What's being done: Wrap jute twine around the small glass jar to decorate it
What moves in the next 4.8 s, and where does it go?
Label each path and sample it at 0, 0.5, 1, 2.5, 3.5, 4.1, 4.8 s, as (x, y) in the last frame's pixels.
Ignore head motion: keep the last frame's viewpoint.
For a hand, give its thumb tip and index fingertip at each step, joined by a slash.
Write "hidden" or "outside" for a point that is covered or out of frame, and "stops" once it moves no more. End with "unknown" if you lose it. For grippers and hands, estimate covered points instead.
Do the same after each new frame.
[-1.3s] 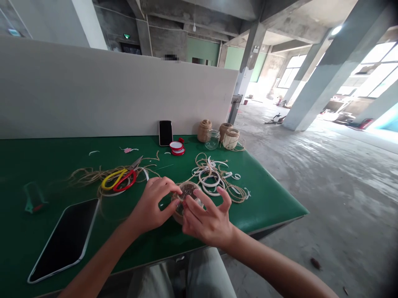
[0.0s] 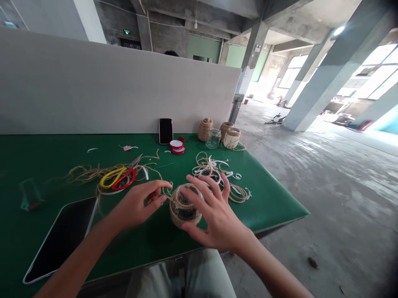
small glass jar partly wrapped in twine: (185, 206) (186, 206) (185, 207) (179, 213) (180, 210) (179, 213) (186, 219)
jute twine strand: (168, 195) (169, 192) (168, 194) (162, 198) (165, 195) (163, 195) (168, 204)
left hand: (164, 197)/(170, 189) (166, 194)/(171, 187) (165, 194)/(170, 187) (158, 197)/(154, 204) (164, 192)/(160, 199) (163, 192)/(157, 201) (170, 211)/(164, 210)
right hand: (186, 223)/(182, 192) (191, 228)/(182, 213) (190, 217)/(181, 212) (177, 232)/(180, 189) (178, 232)/(170, 218) (171, 217)/(188, 179) (195, 224)/(180, 181)

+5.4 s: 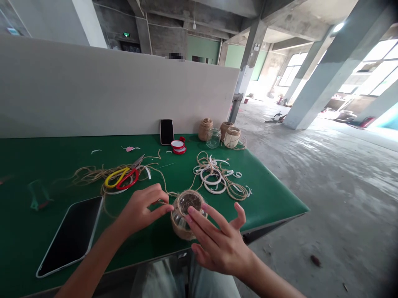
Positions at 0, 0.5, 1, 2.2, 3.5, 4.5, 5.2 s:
small glass jar partly wrapped in twine: (188, 214) (189, 214) (190, 215) (188, 205) (192, 204) (193, 200) (192, 200)
left hand: (172, 205)/(166, 207) (172, 202)/(167, 204) (172, 201)/(166, 203) (168, 203)/(167, 207) (170, 198)/(167, 202) (172, 200)/(169, 203) (169, 197)/(167, 201)
right hand: (198, 240)/(186, 221) (193, 231)/(190, 229) (188, 229)/(202, 189) (198, 220)/(189, 198) (183, 216)/(205, 173) (203, 210)/(197, 182) (205, 212)/(199, 193)

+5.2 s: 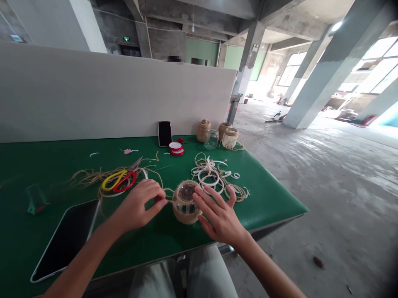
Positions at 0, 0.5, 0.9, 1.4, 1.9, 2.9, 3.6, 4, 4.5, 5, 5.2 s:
jute twine strand: (169, 199) (165, 196) (165, 196) (165, 195) (168, 193) (173, 195) (174, 190) (174, 191) (174, 190) stops
left hand: (164, 200)/(162, 204) (161, 196)/(158, 201) (162, 195)/(157, 201) (162, 194)/(157, 199) (164, 191)/(161, 196) (171, 195)/(164, 199) (173, 190)/(168, 193) (173, 191)/(168, 194) (174, 189)/(170, 192) stops
right hand: (200, 214)/(194, 196) (200, 211)/(193, 198) (207, 204)/(193, 192) (194, 216)/(182, 203) (189, 201)/(194, 178) (196, 205)/(191, 178) (197, 211)/(189, 198) (202, 205)/(189, 198) (179, 191)/(181, 170) (180, 190)/(177, 177) (181, 190)/(178, 176)

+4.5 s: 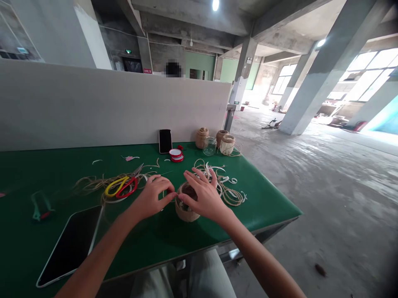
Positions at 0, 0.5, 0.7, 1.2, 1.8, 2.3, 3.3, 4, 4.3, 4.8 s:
left hand: (176, 194)/(171, 196) (175, 192)/(172, 195) (175, 192)/(171, 195) (174, 193)/(169, 197) (171, 197)/(165, 199) (168, 195)/(162, 197) (170, 193)/(162, 195) stops
right hand: (180, 195)/(182, 176) (181, 194)/(178, 182) (182, 194)/(179, 181) (182, 204)/(197, 174) (189, 208)/(190, 178) (182, 210)/(190, 175) (180, 205)/(191, 173) (189, 202)/(189, 177) (192, 202)/(184, 186) (190, 201)/(187, 181)

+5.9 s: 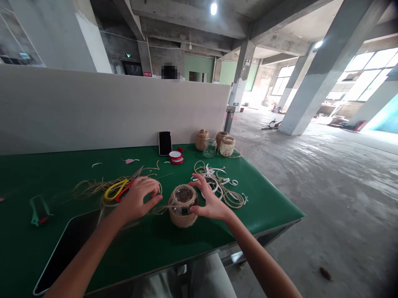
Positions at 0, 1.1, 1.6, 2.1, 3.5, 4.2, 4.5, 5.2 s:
left hand: (161, 196)/(155, 199) (155, 206)/(152, 213) (162, 201)/(160, 206) (161, 198)/(158, 204) (164, 197)/(160, 204) (163, 195)/(160, 202) stops
right hand: (190, 211)/(193, 175) (182, 214)/(197, 178) (192, 212)/(195, 181) (196, 216)/(192, 191) (194, 208)/(188, 198) (186, 202)/(185, 202) (187, 202)/(187, 205) (185, 210)/(197, 184)

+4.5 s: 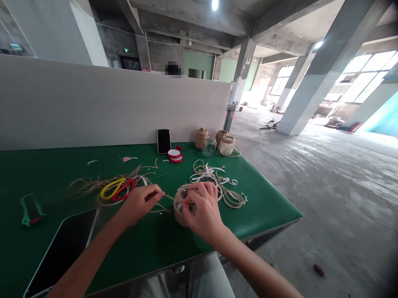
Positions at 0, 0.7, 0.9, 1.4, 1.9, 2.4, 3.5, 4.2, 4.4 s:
right hand: (186, 202)/(186, 206) (184, 210)/(197, 184) (182, 213)/(203, 178) (192, 207)/(198, 175) (185, 207)/(199, 174) (196, 206)/(195, 175) (186, 208)/(196, 176) (199, 194)/(200, 175) (201, 184)/(196, 172)

